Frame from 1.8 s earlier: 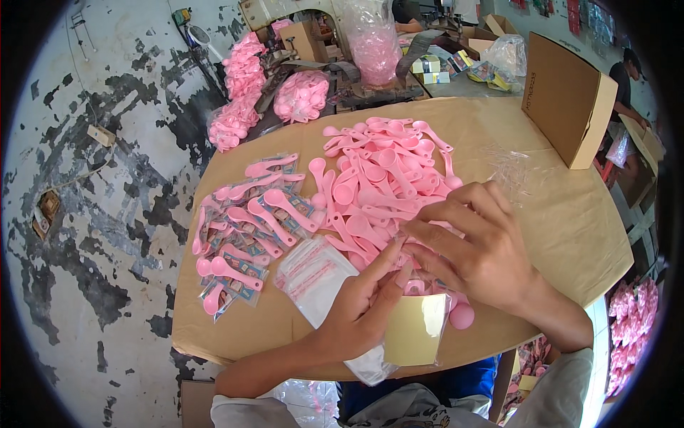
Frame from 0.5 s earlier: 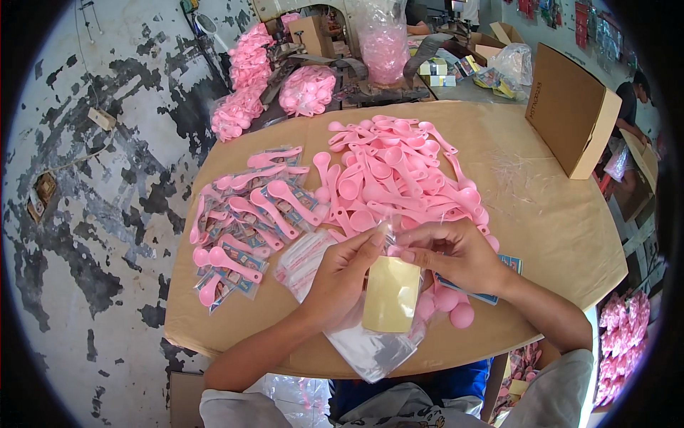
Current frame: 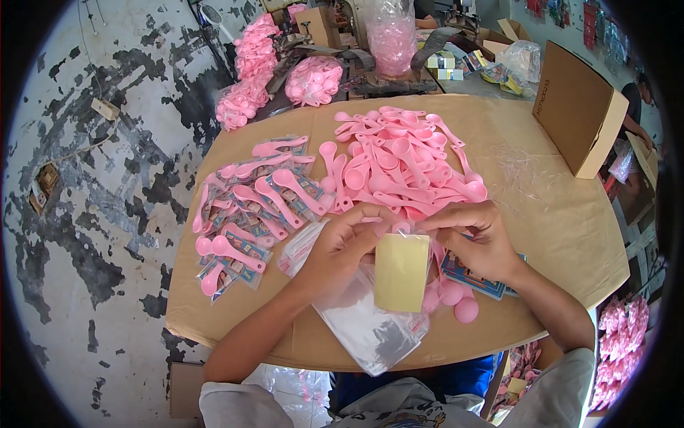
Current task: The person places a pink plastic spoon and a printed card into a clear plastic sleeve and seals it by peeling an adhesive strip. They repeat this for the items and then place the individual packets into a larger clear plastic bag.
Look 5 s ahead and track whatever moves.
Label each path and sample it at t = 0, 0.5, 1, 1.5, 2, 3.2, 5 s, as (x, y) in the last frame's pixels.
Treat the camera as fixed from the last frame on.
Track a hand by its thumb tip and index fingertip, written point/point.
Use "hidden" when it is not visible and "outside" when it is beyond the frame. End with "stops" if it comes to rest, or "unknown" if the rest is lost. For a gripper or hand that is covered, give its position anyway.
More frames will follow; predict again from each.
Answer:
packet with pink spoon and card: (402, 270) (402, 274) (260, 158) (297, 175) stops
clear plastic sleeve: hidden hidden hidden (402, 255) (361, 217) (348, 217) (290, 197)
blue printed card: hidden hidden hidden hidden (469, 261) (435, 194) (411, 214)
left hand: (381, 223)/(394, 219) (381, 243)/(383, 238) (273, 166)/(253, 138) (416, 275)/(419, 251) (344, 197)/(375, 198) (335, 197)/(377, 190) (355, 208)/(369, 209)
right hand: (436, 230)/(419, 222) (447, 234)/(428, 235) (429, 275)/(440, 265) (425, 265)/(427, 249) (473, 261)/(479, 231) (479, 193)/(472, 199) (438, 225)/(431, 212)

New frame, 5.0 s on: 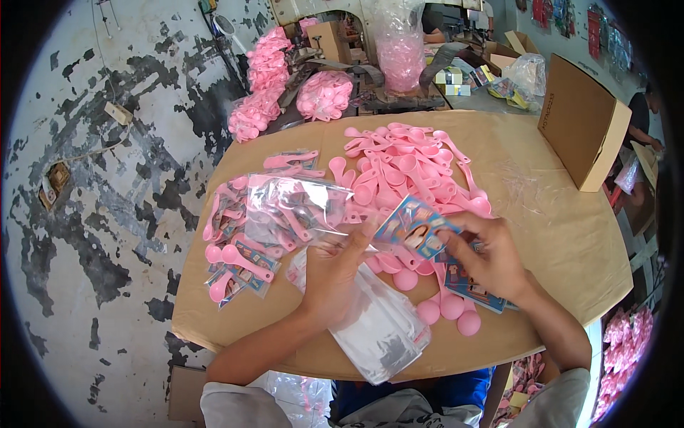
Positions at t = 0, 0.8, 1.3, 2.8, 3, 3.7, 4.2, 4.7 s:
clear plastic sleeve: (301, 210) (330, 211) (349, 218) (379, 259) (394, 265) (357, 236) (350, 229) (447, 246)
blue printed card: (417, 229) (416, 254) (423, 227) (389, 266) (391, 265) (335, 238) (326, 232) (432, 246)
pink plastic spoon: hidden hidden hidden hidden hidden (483, 201) (476, 205) (483, 253)
left hand: (363, 222)/(377, 224) (392, 239)/(401, 230) (381, 233)/(397, 215) (408, 262)/(421, 232) (407, 261)/(414, 221) (392, 253)/(371, 205) (382, 242)/(361, 198) (384, 230)/(384, 204)
right hand: (443, 240)/(436, 227) (439, 249)/(429, 237) (453, 259)/(433, 232) (420, 276)/(405, 255) (421, 270)/(414, 263) (476, 203)/(478, 195) (490, 210)/(484, 205) (497, 234)/(497, 224)

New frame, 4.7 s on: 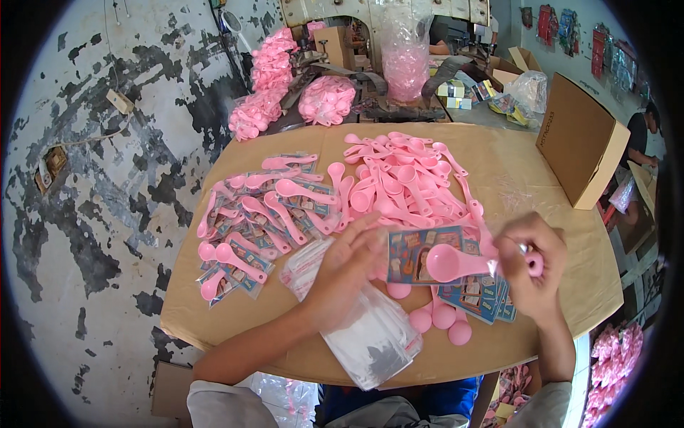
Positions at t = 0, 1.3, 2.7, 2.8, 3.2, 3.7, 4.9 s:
clear plastic sleeve: (440, 255) (422, 330) (414, 294) (414, 297) (418, 305) (414, 306) (410, 300)
blue printed card: (425, 255) (417, 343) (413, 308) (414, 309) (418, 315) (414, 310) (408, 305)
pink plastic spoon: (476, 263) (423, 303) (416, 266) (416, 268) (418, 273) (416, 271) (411, 265)
left hand: (379, 237)/(380, 211) (410, 295)/(415, 245) (396, 256)/(409, 246) (395, 256)/(409, 249) (397, 260)/(410, 255) (398, 264)/(410, 254) (402, 281)/(386, 270)
right hand: (490, 245)/(491, 235) (441, 266)/(442, 248) (428, 272)/(420, 256) (428, 272)/(419, 257) (431, 265)/(421, 252) (451, 271)/(431, 267) (425, 283)/(422, 278)

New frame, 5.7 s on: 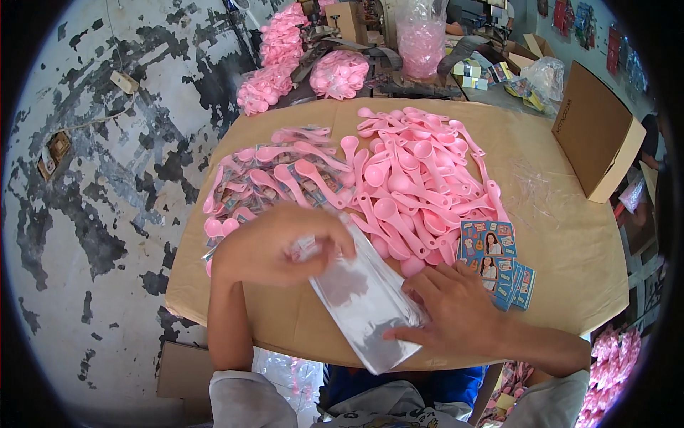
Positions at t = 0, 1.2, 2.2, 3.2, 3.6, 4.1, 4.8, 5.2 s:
stack of clear plastic sleeves: (358, 291) (332, 281) (320, 275) (325, 279) (342, 284) (360, 279) (350, 281) (350, 281)
clear plastic sleeve: hidden hidden hidden hidden hidden hidden (351, 272) (363, 242)
left hand: (319, 237)/(336, 228) (355, 329)/(298, 274) (329, 336)/(334, 292) (484, 304)/(483, 270) (295, 271)/(283, 242) (342, 256)/(325, 221) (347, 312)/(352, 298) (348, 314)/(350, 299)
right hand: (395, 326)/(416, 290) (379, 327)/(343, 265) (343, 305)/(354, 242) (336, 308)/(353, 247) (374, 327)/(379, 245) (403, 339)/(370, 267) (389, 269)/(396, 269) (413, 249)/(412, 252)

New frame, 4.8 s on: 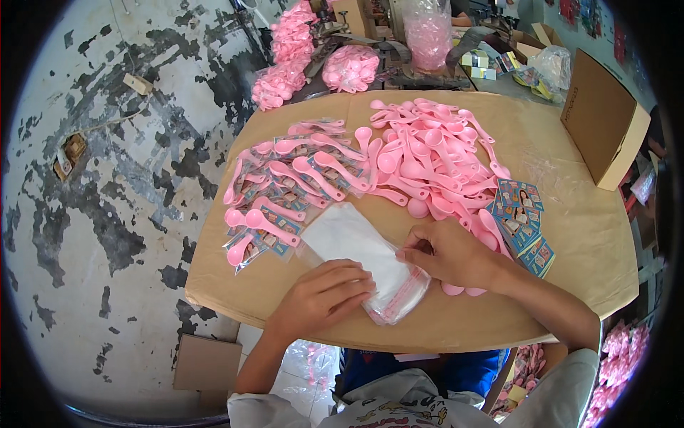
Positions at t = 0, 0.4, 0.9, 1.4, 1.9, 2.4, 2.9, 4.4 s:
clear plastic sleeve: (369, 255) (380, 225) (389, 153) (401, 190) (378, 178) (384, 180) (382, 177) (378, 180)
left hand: (365, 293)/(370, 279) (365, 295)/(367, 279) (428, 194)/(442, 202) (410, 198)/(422, 195) (400, 176)/(407, 177) (400, 176)/(406, 177) (399, 175)/(404, 175) (395, 174)/(403, 169)
right hand: (405, 251)/(412, 252) (427, 230)/(427, 234) (459, 203)/(454, 180) (452, 219)/(451, 197) (407, 262)/(416, 257) (410, 247)/(411, 248) (408, 253)/(405, 257) (408, 255)/(406, 230)

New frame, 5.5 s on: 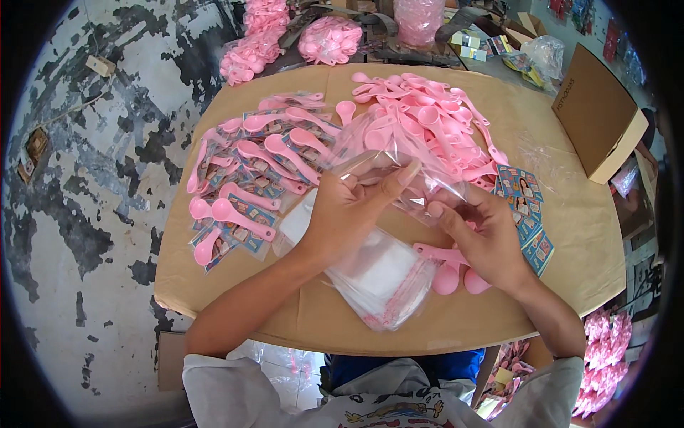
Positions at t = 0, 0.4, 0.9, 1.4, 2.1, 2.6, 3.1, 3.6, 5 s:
clear plastic sleeve: (379, 155) (387, 172) (373, 174) (380, 176) (362, 197) (389, 207) (372, 228) (396, 219) (404, 189)
blue printed card: (518, 184) (518, 184) (514, 188) (527, 177) (435, 216) (425, 213) (404, 230) (371, 215) (365, 185)
left hand: (407, 166)/(412, 154) (392, 159)/(401, 147) (391, 157)/(402, 149) (397, 165)/(401, 153) (415, 192)/(417, 178) (408, 191)/(432, 166) (436, 239)/(446, 200) (425, 242)/(414, 193) (392, 192)/(393, 146)
right hand: (435, 207)/(430, 194) (441, 207)/(433, 204) (518, 176)/(519, 157) (526, 177)/(525, 172) (448, 225)/(438, 215) (439, 233)/(427, 229) (433, 245)/(420, 236) (462, 213)/(443, 219) (504, 176)/(479, 185)

